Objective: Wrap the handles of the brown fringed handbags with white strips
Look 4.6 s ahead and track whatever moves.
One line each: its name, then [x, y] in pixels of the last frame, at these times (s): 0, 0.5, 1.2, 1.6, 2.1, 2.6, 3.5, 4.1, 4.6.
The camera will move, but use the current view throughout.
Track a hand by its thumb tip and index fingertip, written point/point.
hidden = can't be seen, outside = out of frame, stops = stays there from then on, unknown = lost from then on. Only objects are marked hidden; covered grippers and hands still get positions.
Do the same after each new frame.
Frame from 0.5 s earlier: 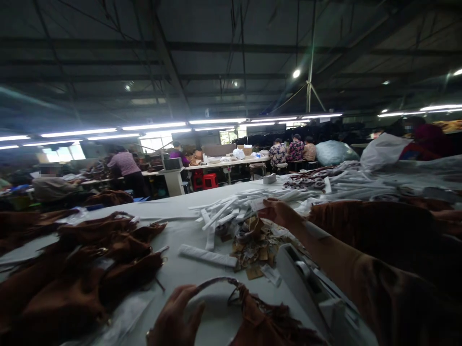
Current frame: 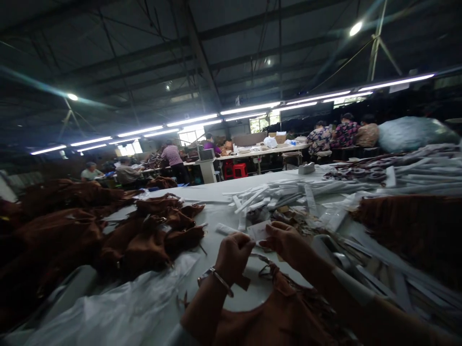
brown fringed handbag: [267, 322] [249, 342] [230, 333] [227, 338] [222, 341] [225, 335] [221, 335] [226, 333] [217, 322]
small white and brown hang tag: [258, 234] [258, 279] [207, 284] [207, 285] [218, 291] [230, 298] [202, 279] [203, 274] hidden
left hand: [254, 243]/[253, 248] [235, 262]/[234, 269] [203, 268]/[200, 284] [197, 283]/[200, 291] [193, 284]/[192, 287] [185, 282]/[184, 283] [185, 277]/[191, 268] [181, 278]/[187, 273] [198, 273]/[194, 252]
right hand: [265, 226]/[266, 228] [273, 263]/[275, 262] [209, 274]/[212, 286] [208, 278]/[210, 284] [204, 278]/[207, 285] [213, 290]/[213, 289] [209, 272]/[207, 270] [207, 275]/[211, 266] [198, 269]/[185, 256]

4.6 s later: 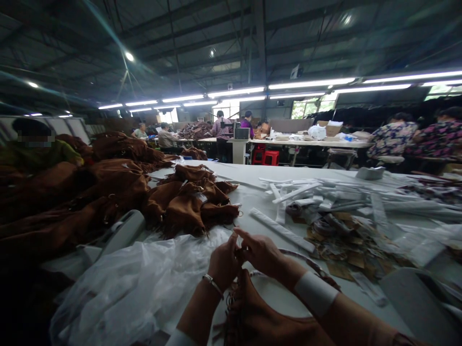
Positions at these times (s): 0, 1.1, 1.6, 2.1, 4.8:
brown fringed handbag: [278, 325] [294, 336] [301, 329] outside outside
left hand: [245, 256]/[241, 232] [218, 246]/[215, 231] [279, 240]/[278, 245] unknown
right hand: [245, 252]/[233, 233] [313, 279]/[310, 282] [336, 270]/[325, 259] [311, 245]/[308, 245] outside

